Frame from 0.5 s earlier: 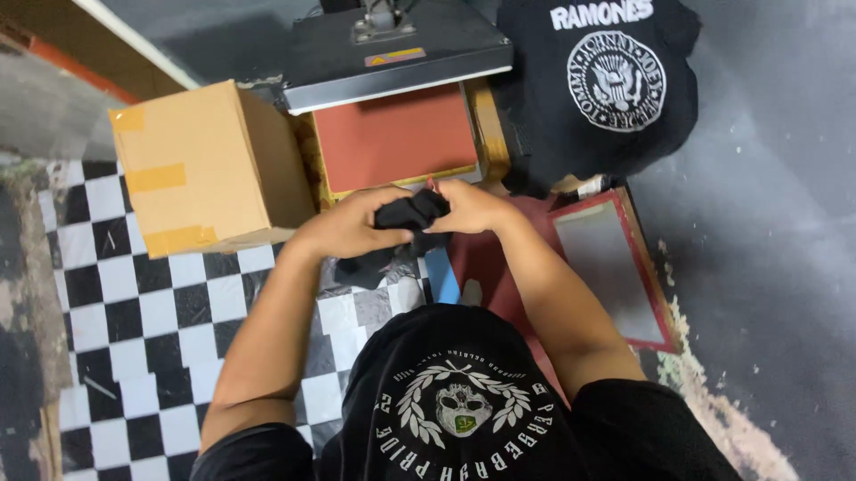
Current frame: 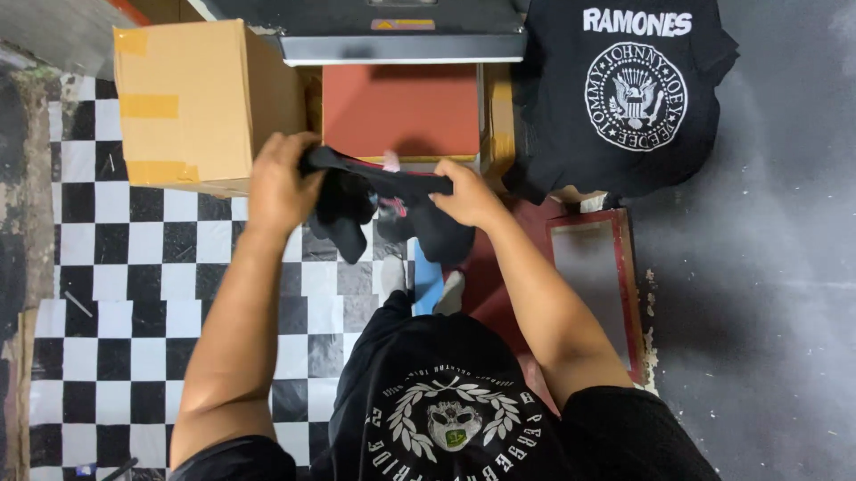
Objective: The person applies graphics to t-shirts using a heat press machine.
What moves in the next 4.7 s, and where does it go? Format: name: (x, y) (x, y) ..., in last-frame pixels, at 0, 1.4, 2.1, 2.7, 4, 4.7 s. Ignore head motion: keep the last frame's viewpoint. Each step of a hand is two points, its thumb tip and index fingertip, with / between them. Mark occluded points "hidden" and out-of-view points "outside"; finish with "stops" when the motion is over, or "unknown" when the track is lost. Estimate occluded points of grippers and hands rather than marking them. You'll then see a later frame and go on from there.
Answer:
black Metallica t-shirt: (391, 200) (392, 204) (393, 123) (394, 135) (406, 168) (406, 107)
left hand: (319, 173)/(315, 139) (286, 194)/(286, 189) (334, 140)/(313, 127) (326, 140)/(315, 146) (318, 158)/(321, 146) (357, 114)/(351, 110)
right hand: (430, 201)/(435, 180) (495, 191)/(494, 183) (446, 134)/(446, 114) (466, 143)/(477, 145) (481, 159)/(475, 154) (465, 117)/(483, 107)

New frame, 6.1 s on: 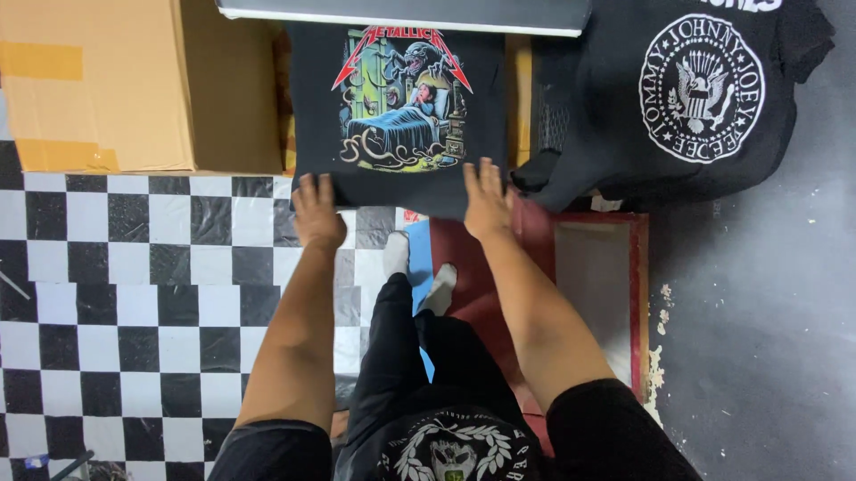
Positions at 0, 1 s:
left hand: (338, 217)/(328, 172) (347, 202)/(344, 157)
right hand: (479, 202)/(470, 161) (448, 206)/(438, 167)

